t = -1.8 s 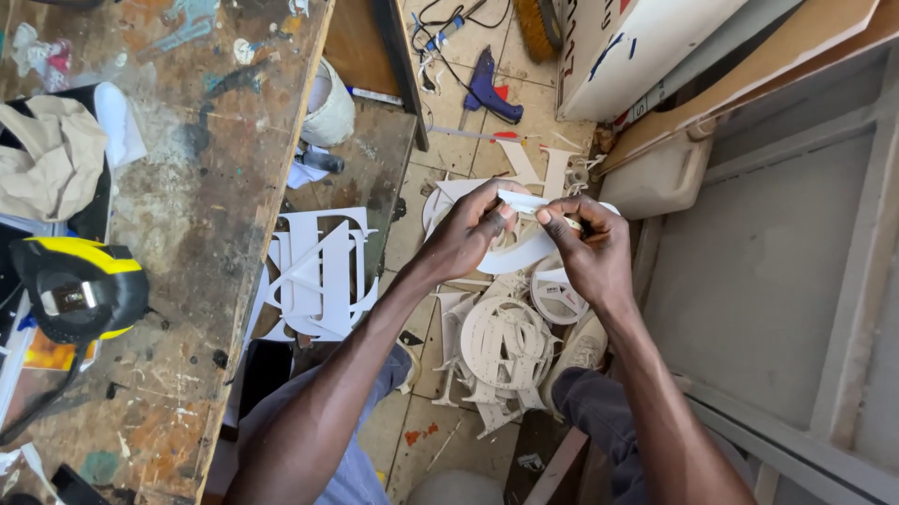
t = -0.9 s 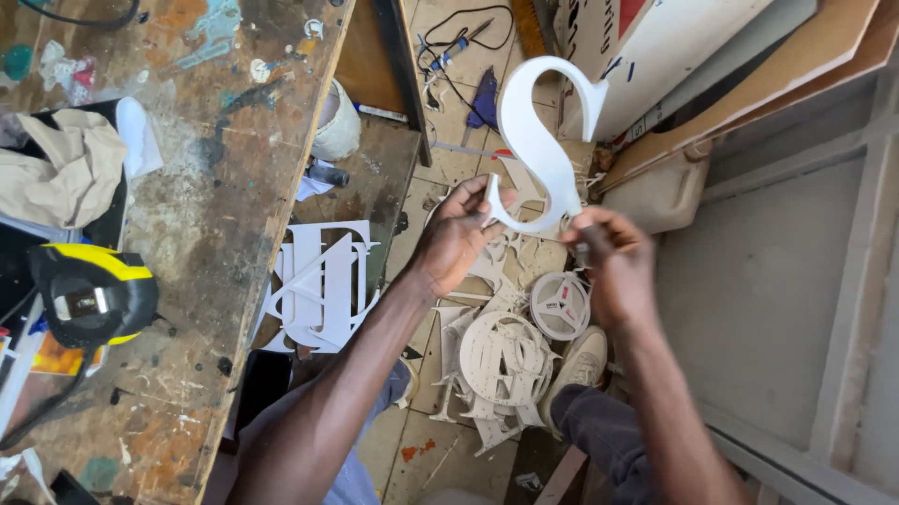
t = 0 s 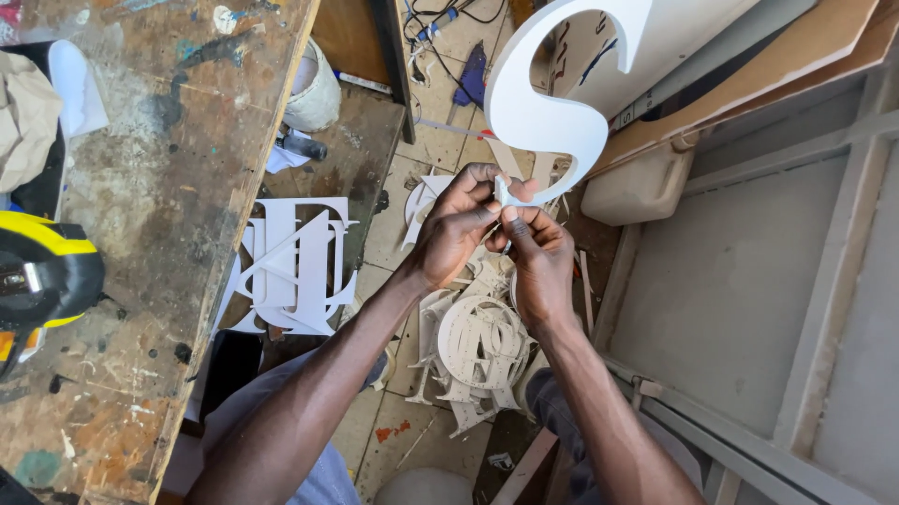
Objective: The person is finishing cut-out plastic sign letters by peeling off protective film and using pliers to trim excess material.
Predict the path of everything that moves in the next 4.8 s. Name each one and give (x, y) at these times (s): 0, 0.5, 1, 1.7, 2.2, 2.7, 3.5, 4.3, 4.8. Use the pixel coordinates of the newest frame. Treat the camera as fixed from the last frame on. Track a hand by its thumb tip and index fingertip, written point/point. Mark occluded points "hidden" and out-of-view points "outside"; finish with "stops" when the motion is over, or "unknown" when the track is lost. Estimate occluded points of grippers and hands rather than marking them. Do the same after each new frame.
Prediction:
white plastic letter S: (551, 123) (556, 133) (552, 133) (480, 104) (472, 102) (500, 87) (534, 109) (552, 123) (562, 146)
left hand: (502, 203)/(506, 180) (512, 202)/(513, 185) (508, 194)/(508, 191) (459, 166)/(460, 168) (458, 164)/(465, 164) (483, 167)/(482, 139) (504, 195)/(512, 153) (506, 201)/(521, 154) (506, 207)/(524, 164)
right hand: (507, 207)/(501, 222) (503, 210)/(495, 229) (502, 216)/(493, 226) (483, 226)/(474, 208) (472, 231)/(456, 201) (491, 224)/(488, 201) (496, 211)/(496, 204) (506, 217)/(516, 200) (508, 218)/(513, 216)

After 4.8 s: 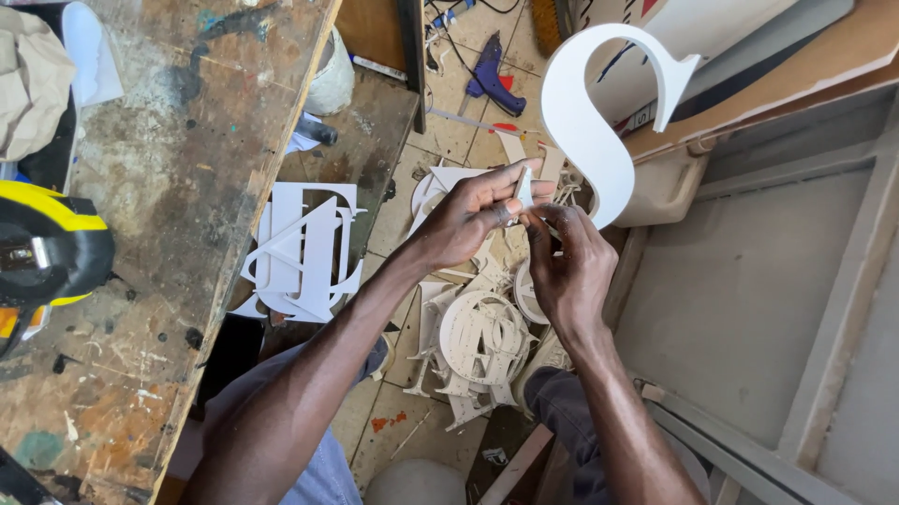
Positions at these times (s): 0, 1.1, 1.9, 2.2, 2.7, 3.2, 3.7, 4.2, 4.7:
white plastic letter S: (587, 144) (592, 179) (577, 172) (574, 163) (551, 148) (547, 145) (551, 141) (570, 140) (565, 144)
left hand: (524, 205)/(545, 161) (504, 243)/(545, 177) (502, 219)/(525, 166) (507, 211)/(522, 162) (508, 204)/(501, 152) (502, 198)/(499, 133) (502, 191)/(509, 136) (509, 198)/(526, 154) (510, 195)/(519, 154)
right hand: (527, 215)/(532, 214) (515, 227)/(522, 230) (530, 225)/(525, 216) (528, 225)/(519, 227) (543, 255)/(511, 227) (528, 234)/(519, 217) stops

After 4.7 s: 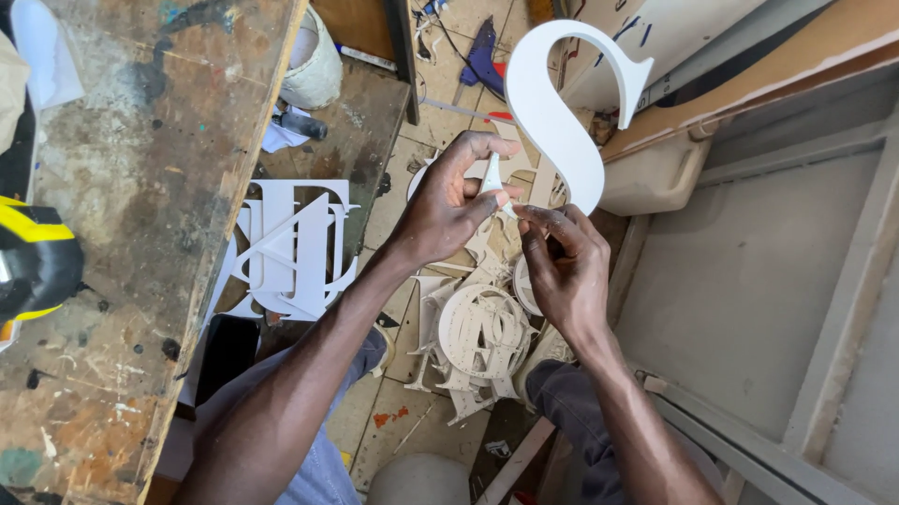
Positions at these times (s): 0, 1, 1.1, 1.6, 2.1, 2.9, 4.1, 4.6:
white plastic letter S: (558, 132) (552, 177) (551, 177) (579, 164) (567, 136) (614, 163) (607, 174) (594, 155)
left hand: (502, 187)/(511, 144) (510, 222)/(503, 215) (512, 221)/(507, 218) (516, 203)/(506, 209) (501, 173)/(503, 190) (538, 211)/(532, 201) (529, 201)/(537, 200) (503, 168)/(513, 170)
right hand: (527, 226)/(515, 212) (509, 240)/(503, 267) (503, 240)/(500, 269) (507, 229)/(499, 233) (516, 217)/(510, 212) (526, 224)/(519, 211) (523, 224)/(514, 215) (519, 219)/(524, 198)

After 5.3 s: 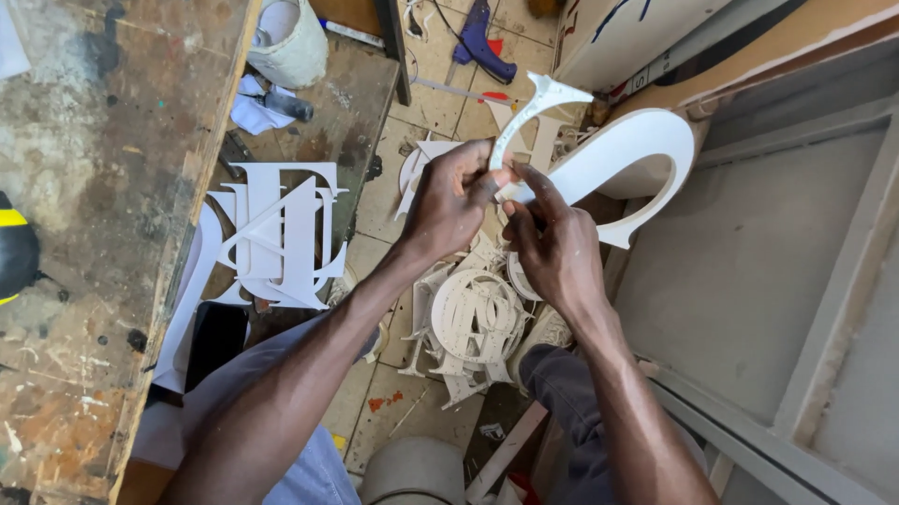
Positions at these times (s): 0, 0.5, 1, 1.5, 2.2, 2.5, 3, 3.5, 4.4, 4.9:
white plastic letter S: (590, 166) (588, 172) (570, 213) (541, 163) (555, 171) (558, 167) (574, 176) (547, 206) (532, 196) (546, 180)
left hand: (509, 172)/(519, 168) (516, 171)/(529, 163) (529, 190)/(532, 169) (479, 150)/(476, 157) (492, 152)/(491, 149) (499, 163)/(496, 159) (494, 160)/(497, 154) (502, 165)/(503, 155) (483, 140)/(485, 167) (518, 169)/(519, 174)
right hand: (505, 211)/(507, 170) (516, 211)/(520, 177) (520, 209)/(529, 224) (499, 210)/(503, 209) (493, 212)/(502, 204) (504, 215)/(499, 193) (500, 209)/(512, 174) (496, 213)/(521, 185) (490, 220)/(516, 178) (520, 217)/(517, 200)

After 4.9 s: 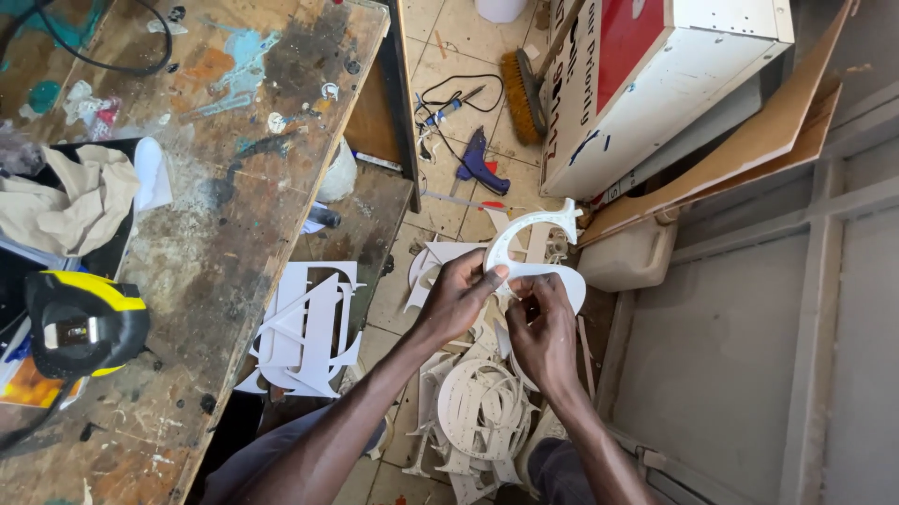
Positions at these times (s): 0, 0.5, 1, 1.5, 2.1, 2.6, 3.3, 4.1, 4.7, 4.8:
white plastic letter S: (537, 275) (518, 263) (526, 261) (520, 287) (507, 287) (512, 284) (487, 257) (506, 267) (509, 269) (516, 272)
left hand: (513, 266)/(514, 271) (474, 247)/(484, 246) (496, 252)/(502, 253) (498, 260)/(509, 250) (492, 263)/(499, 247) (499, 260)/(501, 243) (481, 239)/(465, 226) (491, 271)/(487, 248) (500, 269)/(490, 244) (506, 270)/(496, 248)
right hand: (517, 306)/(514, 292) (522, 288)/(517, 284) (492, 296)/(494, 286) (508, 292)/(532, 256) (502, 298)/(516, 274) (516, 295)/(524, 280) (533, 283)/(535, 257) (509, 338)/(498, 319) (518, 298)/(520, 314) (521, 302)/(521, 317)

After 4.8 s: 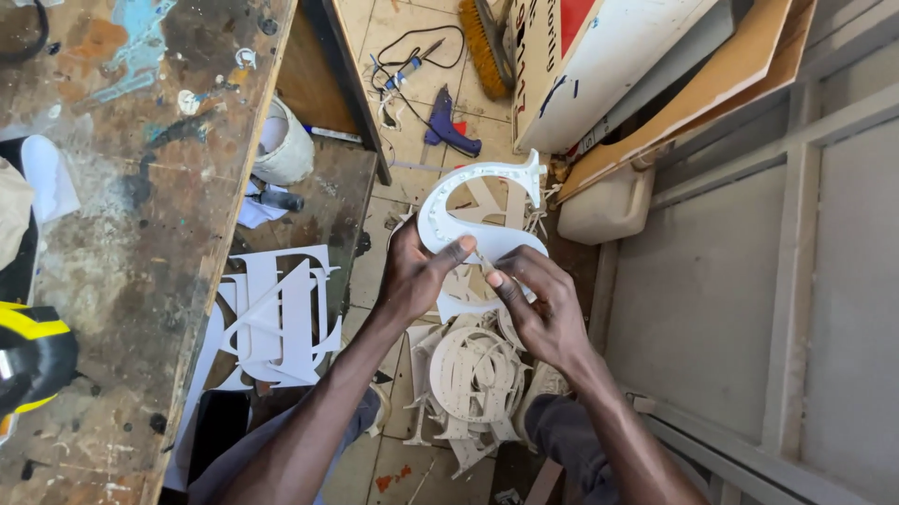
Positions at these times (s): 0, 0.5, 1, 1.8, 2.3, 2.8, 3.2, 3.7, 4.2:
white plastic letter S: (486, 241) (485, 235) (481, 242) (471, 280) (387, 223) (440, 262) stops
strip of protective film: (487, 265) (512, 247) (534, 256) (502, 286) (579, 243) hidden hidden hidden hidden
left hand: (475, 240)/(463, 217) (477, 233)/(464, 212) (473, 255)/(454, 217) (467, 298)/(483, 277) (394, 218)/(387, 199) (462, 256)/(460, 251) (467, 276)/(456, 270) (469, 262)/(461, 263) (480, 259)/(465, 270)
right hand: (493, 272)/(495, 287) (510, 246)/(514, 267) (503, 252)/(531, 258) (486, 301)/(495, 288) (616, 242)/(613, 239) (529, 251)/(534, 207) (509, 267)/(506, 258) (513, 257)/(504, 259) (507, 260)/(499, 261)

